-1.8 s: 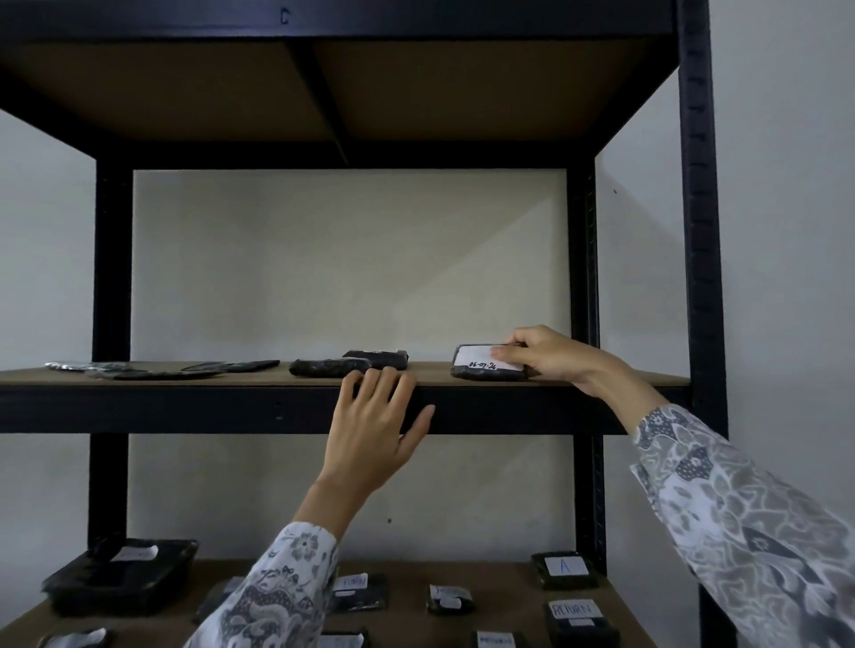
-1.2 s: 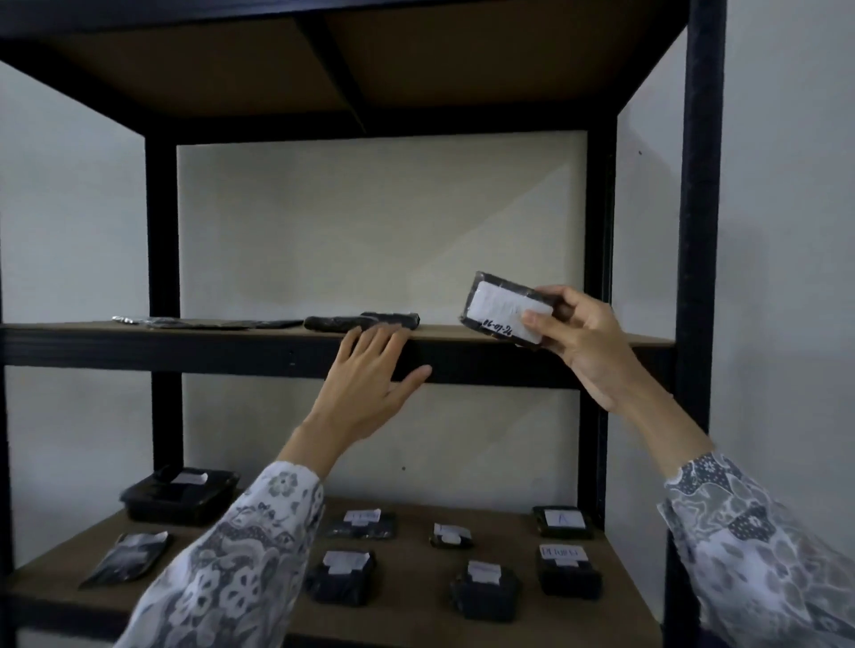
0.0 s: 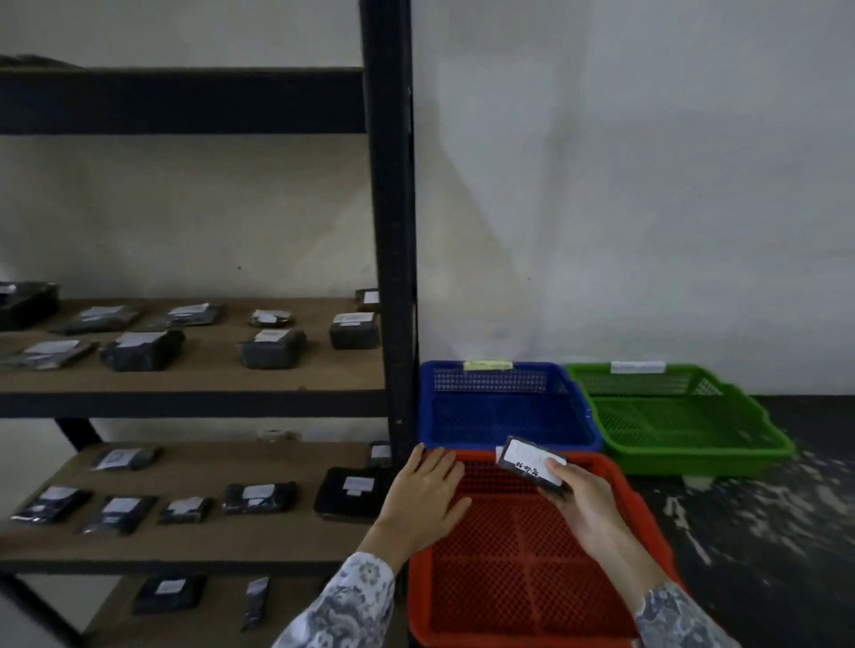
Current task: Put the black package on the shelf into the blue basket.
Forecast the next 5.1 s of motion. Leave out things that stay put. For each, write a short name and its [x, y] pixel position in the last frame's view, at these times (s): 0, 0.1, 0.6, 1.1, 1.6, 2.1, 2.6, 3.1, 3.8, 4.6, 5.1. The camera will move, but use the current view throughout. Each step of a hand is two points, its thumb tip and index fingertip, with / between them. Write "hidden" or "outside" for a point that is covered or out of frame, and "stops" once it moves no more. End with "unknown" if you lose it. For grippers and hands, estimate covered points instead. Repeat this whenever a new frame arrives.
small black package with white label: [533, 462] [544, 438] [499, 395] [448, 398] stops
black package with bold RETURN label: hidden hidden hidden hidden hidden hidden hidden [267, 71] [267, 71] [262, 65] [239, 34]
left hand: [467, 503]/[450, 486] [491, 464]/[476, 436] [442, 413]/[417, 386] [425, 406]/[422, 402] [425, 403]/[423, 405] [462, 405]/[453, 424] [441, 517]/[429, 477] [207, 407]/[224, 393] [79, 31]/[105, 32] [119, 73]/[106, 96] [123, 75]/[109, 98]
right hand: [542, 467]/[538, 468] [551, 442]/[549, 444] [506, 398]/[505, 399] [453, 396]/[457, 393] [447, 396]/[462, 407] [488, 418]/[499, 399] [457, 500]/[478, 456] [212, 437]/[273, 359] [212, 21]/[263, 34] [258, 78]/[276, 73] [247, 65]/[257, 47]

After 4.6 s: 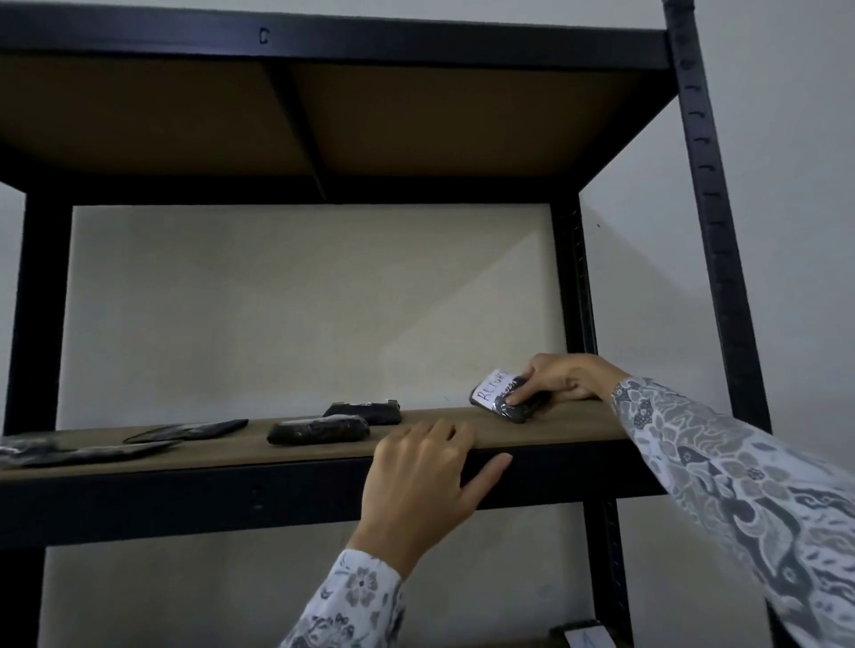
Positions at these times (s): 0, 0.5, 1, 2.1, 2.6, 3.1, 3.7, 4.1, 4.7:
black package with bold RETURN label: [505, 395] [515, 379] [747, 437] outside outside outside outside outside outside
left hand: [501, 446]/[455, 462] [499, 447]/[454, 462] [590, 544]/[530, 477] outside outside outside outside outside outside
right hand: [508, 408]/[511, 399] [529, 405]/[519, 386] [755, 479]/[722, 445] outside outside outside outside outside outside

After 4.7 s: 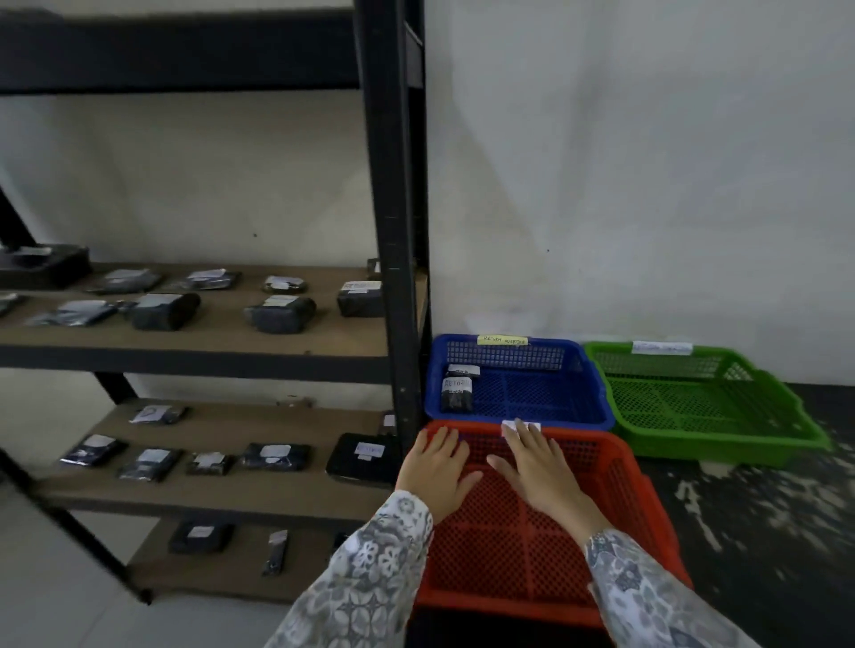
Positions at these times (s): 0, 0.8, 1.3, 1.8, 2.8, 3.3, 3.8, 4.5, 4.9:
flat black package with large label: [1, 17] [1, 17] [1, 17] [52, 33] outside [331, 425] [510, 496] [518, 382] [481, 409]
left hand: [479, 473]/[454, 460] outside outside outside outside [239, 483]/[260, 445] [424, 509]/[444, 458] [470, 391]/[454, 369] [433, 387]/[423, 385]
right hand: [494, 453]/[504, 418] [18, 282]/[74, 213] outside [28, 5]/[107, 19] outside [367, 460]/[365, 458] [528, 525]/[532, 527] [533, 390]/[533, 392] [493, 415]/[509, 404]

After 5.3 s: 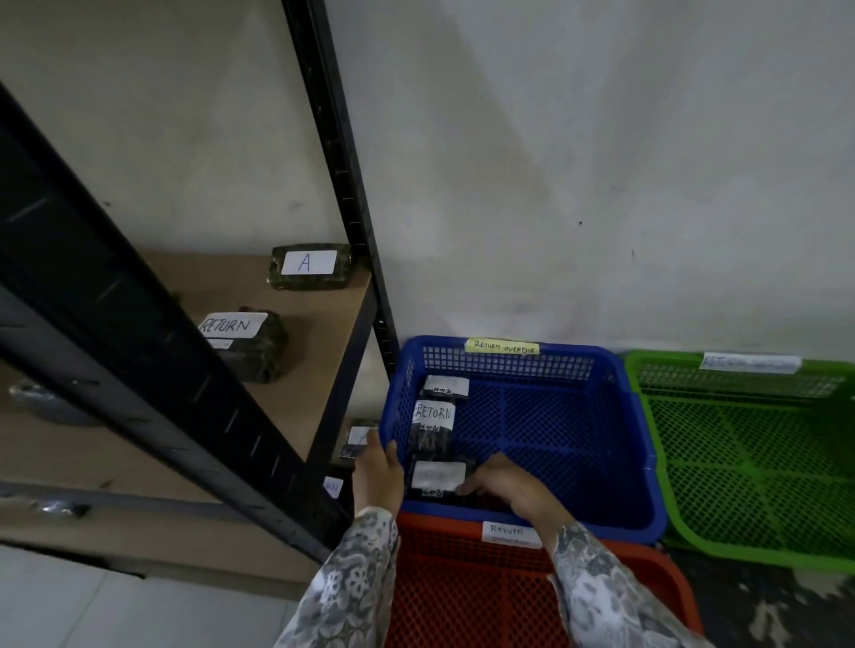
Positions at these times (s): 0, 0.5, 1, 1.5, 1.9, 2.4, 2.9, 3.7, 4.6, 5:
left hand: [390, 438]/[381, 429] [391, 439]/[380, 432] [443, 524]/[436, 495] outside unknown
right hand: [452, 492]/[466, 484] [452, 475]/[476, 476] [482, 489]/[505, 452] outside outside unknown

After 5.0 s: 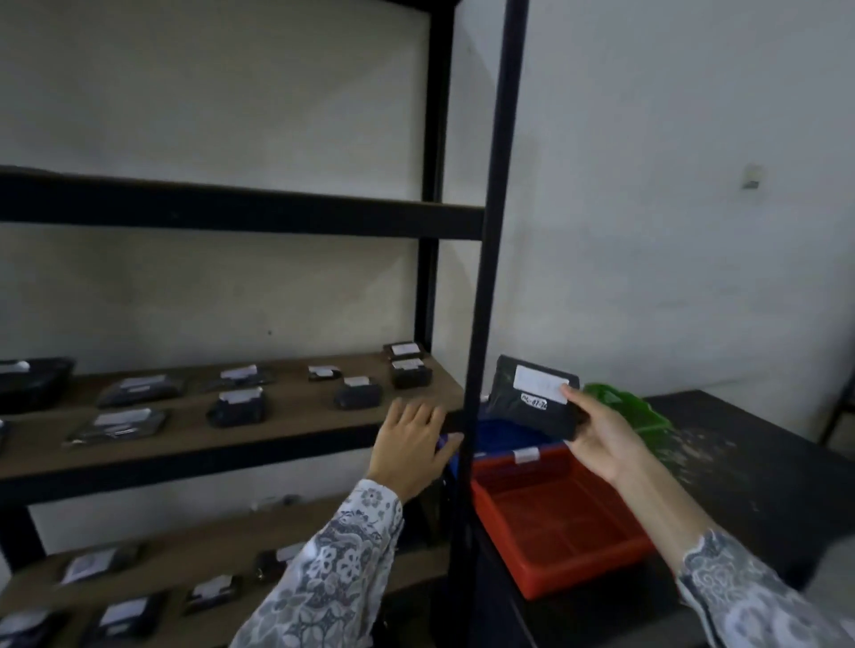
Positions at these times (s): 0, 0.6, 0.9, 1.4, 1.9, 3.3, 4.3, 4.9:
black package with two small labels: [534, 397] [587, 463] [571, 437] [506, 418] [480, 428] stops
left hand: [457, 434]/[434, 422] [536, 482]/[517, 463] [527, 443]/[508, 428] [468, 431]/[446, 420] [446, 441]/[436, 435] [526, 465]/[496, 459] [184, 449]/[101, 406] outside
right hand: [552, 385]/[543, 384] [598, 456]/[593, 456] [577, 430]/[574, 440] [510, 414]/[515, 415] [482, 429]/[485, 427] [522, 452]/[513, 437] [227, 401]/[213, 343] [63, 144]/[88, 137]

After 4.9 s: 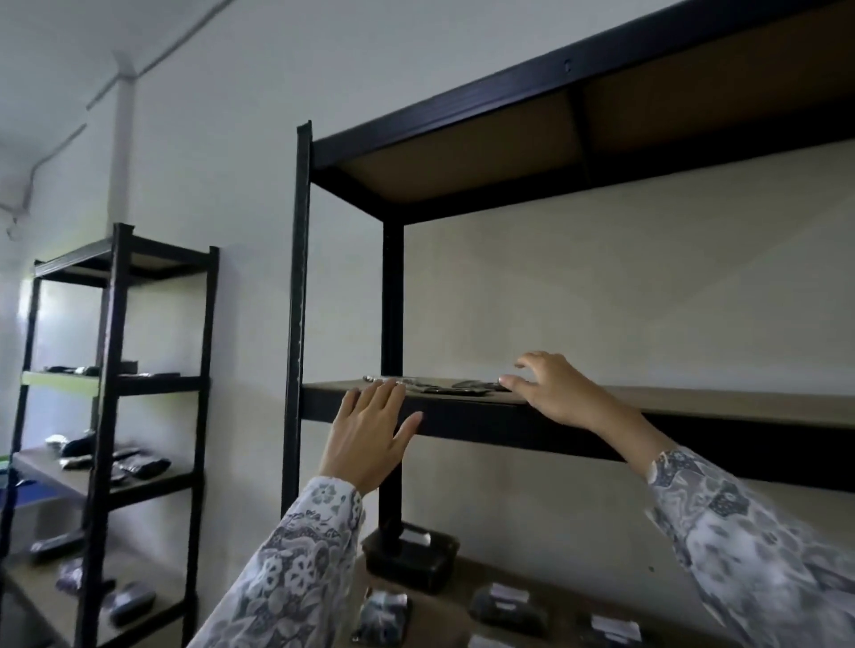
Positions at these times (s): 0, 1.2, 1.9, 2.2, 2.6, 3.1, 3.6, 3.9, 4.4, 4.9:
crinkled black plastic package: [448, 389] [433, 365] [576, 431] outside hidden hidden outside outside outside outside
left hand: [422, 406]/[401, 391] [399, 397]/[385, 394] [486, 475]/[475, 451] outside unknown
right hand: [499, 377]/[512, 364] [468, 388]/[465, 366] [638, 471]/[641, 452] outside unknown

